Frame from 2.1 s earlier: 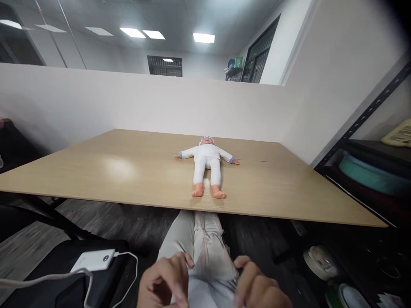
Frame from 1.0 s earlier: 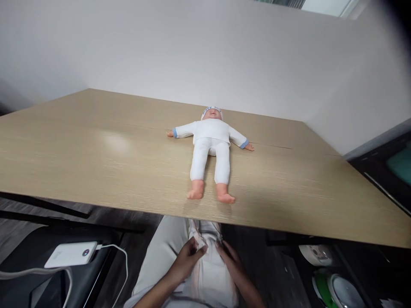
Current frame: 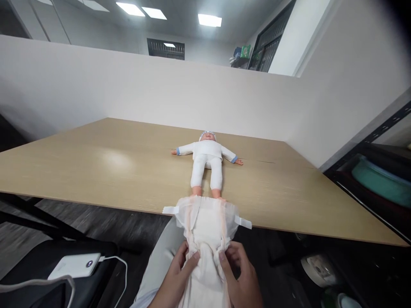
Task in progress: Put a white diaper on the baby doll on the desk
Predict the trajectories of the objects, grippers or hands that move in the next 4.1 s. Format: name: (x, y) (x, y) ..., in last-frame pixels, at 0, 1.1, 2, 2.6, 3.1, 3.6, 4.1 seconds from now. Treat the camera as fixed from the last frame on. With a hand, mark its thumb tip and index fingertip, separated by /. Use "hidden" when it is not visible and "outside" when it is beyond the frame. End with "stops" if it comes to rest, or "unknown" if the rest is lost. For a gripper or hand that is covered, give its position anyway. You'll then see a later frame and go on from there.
baby doll in white clothes: (207, 154) (207, 154) (210, 151) (206, 146) (206, 148) stops
white diaper: (207, 255) (204, 229) (206, 219) (204, 194) (202, 176) stops
left hand: (199, 250)/(200, 241) (189, 189)/(212, 177) (222, 152)/(229, 144) (220, 144)/(222, 137) (219, 153)/(223, 145) (200, 171)/(208, 160) (183, 184)/(194, 175)
right hand: (222, 252)/(224, 250) (195, 227)/(195, 204) (198, 199)/(196, 185) unknown

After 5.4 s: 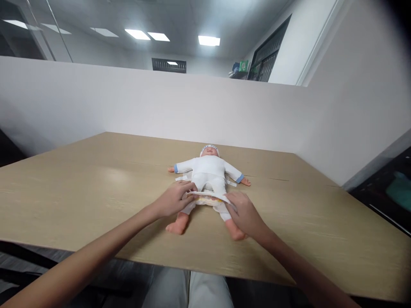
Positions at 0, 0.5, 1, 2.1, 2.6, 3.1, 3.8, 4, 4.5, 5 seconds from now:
white diaper: (207, 198) (209, 176) (208, 184) (211, 193) stops
left hand: (197, 196)/(197, 196) (204, 161)/(204, 164) (200, 167)/(196, 175) (227, 185)/(225, 175) (225, 185)/(222, 173) (205, 172)/(207, 168) (181, 188)/(174, 189) (181, 181)/(172, 186) (203, 166)/(195, 174) (200, 170)/(196, 170)
right hand: (227, 202)/(222, 203) (220, 162)/(217, 166) unknown

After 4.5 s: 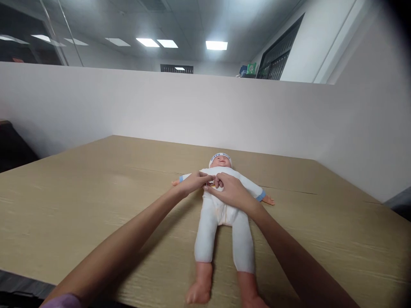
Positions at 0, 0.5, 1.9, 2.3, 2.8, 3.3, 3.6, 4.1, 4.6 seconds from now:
left hand: (217, 177)/(207, 186) (213, 182)/(208, 181) (220, 218)/(214, 218) (220, 218)/(214, 220) (219, 218)/(212, 213) (219, 217)/(209, 205) (223, 216)/(221, 209) (218, 210)/(219, 207) (216, 207)/(216, 202)
right hand: (208, 186)/(219, 188) (218, 180)/(224, 182) (229, 225)/(229, 221) (228, 229)/(229, 225) (228, 221)/(234, 216) (234, 217)/(235, 218) (231, 217)/(234, 220) (232, 214)/(231, 214) (233, 214)/(233, 216)

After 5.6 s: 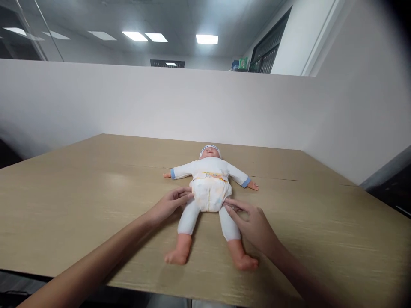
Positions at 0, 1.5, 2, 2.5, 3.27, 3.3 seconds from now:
baby doll in white clothes: (210, 178) outside hidden hidden hidden hidden
white diaper: (210, 193) outside outside hidden hidden hidden
left hand: (195, 193)/(199, 193) outside/(170, 304) unknown
right hand: (227, 206)/(223, 202) (275, 255)/(268, 246) outside outside outside outside

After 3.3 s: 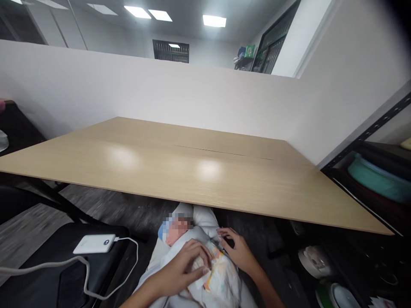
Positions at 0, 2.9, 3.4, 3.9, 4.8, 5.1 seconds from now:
baby doll in white clothes: (196, 258) (191, 268) (191, 271) (192, 270) (187, 273) (181, 287)
white diaper: (217, 278) hidden hidden (214, 255) stops
left hand: (209, 271)/(208, 271) outside/(226, 282) outside/(225, 285) outside/(226, 286) (223, 305)/(220, 281) (228, 296)/(223, 286)

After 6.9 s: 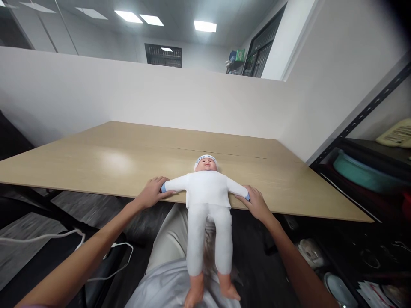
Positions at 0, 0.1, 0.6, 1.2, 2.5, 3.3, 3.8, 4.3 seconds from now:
baby doll in white clothes: (208, 202) (208, 194) (205, 179) (204, 169) (206, 151) stops
left hand: (175, 191)/(170, 185) (176, 188)/(171, 183) (178, 175)/(172, 171) (180, 166)/(174, 163) (184, 148)/(179, 145) (183, 148)/(179, 145) (182, 148)/(178, 143) (179, 148)/(176, 144)
right hand: (238, 194)/(240, 191) (236, 191)/(239, 188) (230, 179)/(234, 177) (227, 170)/(231, 168) (223, 152)/(227, 150) (226, 151)/(228, 147) (226, 152)/(229, 147) (228, 153)/(230, 149)

